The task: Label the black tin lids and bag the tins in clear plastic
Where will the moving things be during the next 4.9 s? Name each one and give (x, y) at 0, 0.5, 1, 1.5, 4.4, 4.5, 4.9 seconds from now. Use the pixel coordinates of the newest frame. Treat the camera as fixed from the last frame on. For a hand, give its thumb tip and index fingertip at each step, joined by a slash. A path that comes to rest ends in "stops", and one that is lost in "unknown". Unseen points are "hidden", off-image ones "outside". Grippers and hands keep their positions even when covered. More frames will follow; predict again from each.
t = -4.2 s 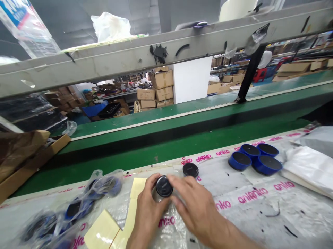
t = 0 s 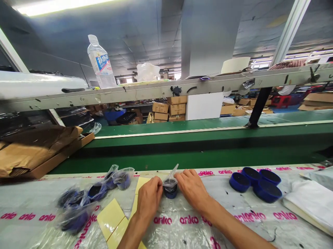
blue tin with black lid: (170, 188) (170, 188) (168, 182) (168, 182) (158, 187) stops
clear plastic bag: (171, 179) (174, 184) (168, 175) (167, 181) (156, 186) stops
clear plastic bag: hidden hidden hidden hidden hidden (327, 197) (326, 189)
left hand: (158, 186)/(160, 188) (159, 194)/(164, 198) (161, 189)/(163, 190) (156, 174)/(156, 176) unknown
right hand: (179, 180)/(178, 182) (180, 194)/(181, 198) (176, 185)/(173, 186) (179, 169)/(175, 169) outside/(328, 203) outside/(331, 201) (324, 189)/(319, 193)

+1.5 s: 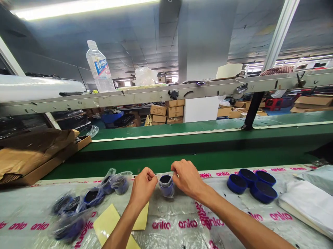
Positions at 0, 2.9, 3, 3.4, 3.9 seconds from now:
blue tin with black lid: (166, 185) (156, 191) stops
clear plastic bag: (166, 184) (154, 190) stops
clear plastic bag: hidden hidden (319, 197) (317, 189) (226, 198)
right hand: (178, 172)/(173, 172) (328, 198)/(320, 203) (329, 196)/(323, 201) (315, 188)/(310, 193) (225, 186)/(227, 193)

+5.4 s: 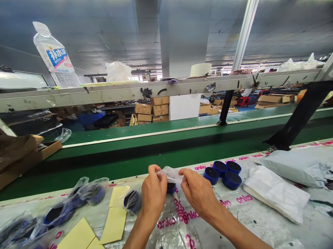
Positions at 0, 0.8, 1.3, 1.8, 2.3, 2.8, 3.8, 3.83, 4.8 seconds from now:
blue tin with black lid: (171, 187) (171, 187) (171, 187) (171, 187) (171, 184) (169, 180) stops
clear plastic bag: (171, 175) (165, 163) (167, 174) (166, 173) (169, 180) (168, 176) stops
left hand: (161, 175)/(161, 171) (157, 168)/(160, 166) (157, 177)/(157, 173) (159, 186)/(160, 187) (160, 192)/(165, 193) (160, 187)/(164, 189) (168, 186)/(164, 177) (168, 186)/(163, 175) unknown
right hand: (185, 180)/(179, 177) (173, 166)/(170, 166) (176, 173)/(174, 173) (181, 186)/(177, 187) (181, 189)/(179, 191) (180, 184)/(178, 186) (179, 183)/(176, 180) (181, 181)/(177, 178) (177, 184)/(170, 178)

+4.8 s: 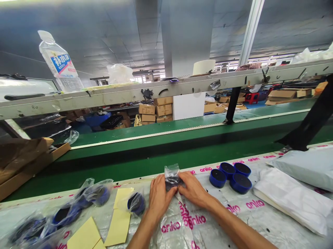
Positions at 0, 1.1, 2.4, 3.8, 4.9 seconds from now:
blue tin with black lid: (173, 182) (171, 185) (169, 190) (175, 200) (192, 224)
clear plastic bag: (172, 176) (171, 177) (170, 184) (171, 195) (192, 224)
right hand: (180, 186)/(174, 179) (176, 182)/(173, 174) (183, 189)/(180, 190) (185, 212)/(178, 212) (187, 228)/(184, 214)

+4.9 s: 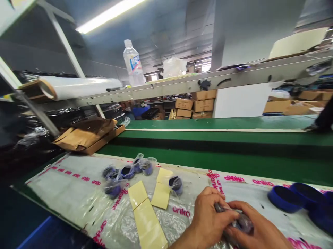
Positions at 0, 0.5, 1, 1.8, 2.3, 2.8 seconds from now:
blue tin with black lid: (237, 223) (168, 221) (105, 220) (106, 206) (96, 223) outside
clear plastic bag: (237, 223) (168, 220) (106, 218) (106, 206) (96, 223) outside
blue tin in clear bag: (113, 188) (113, 188) (113, 188) hidden hidden outside

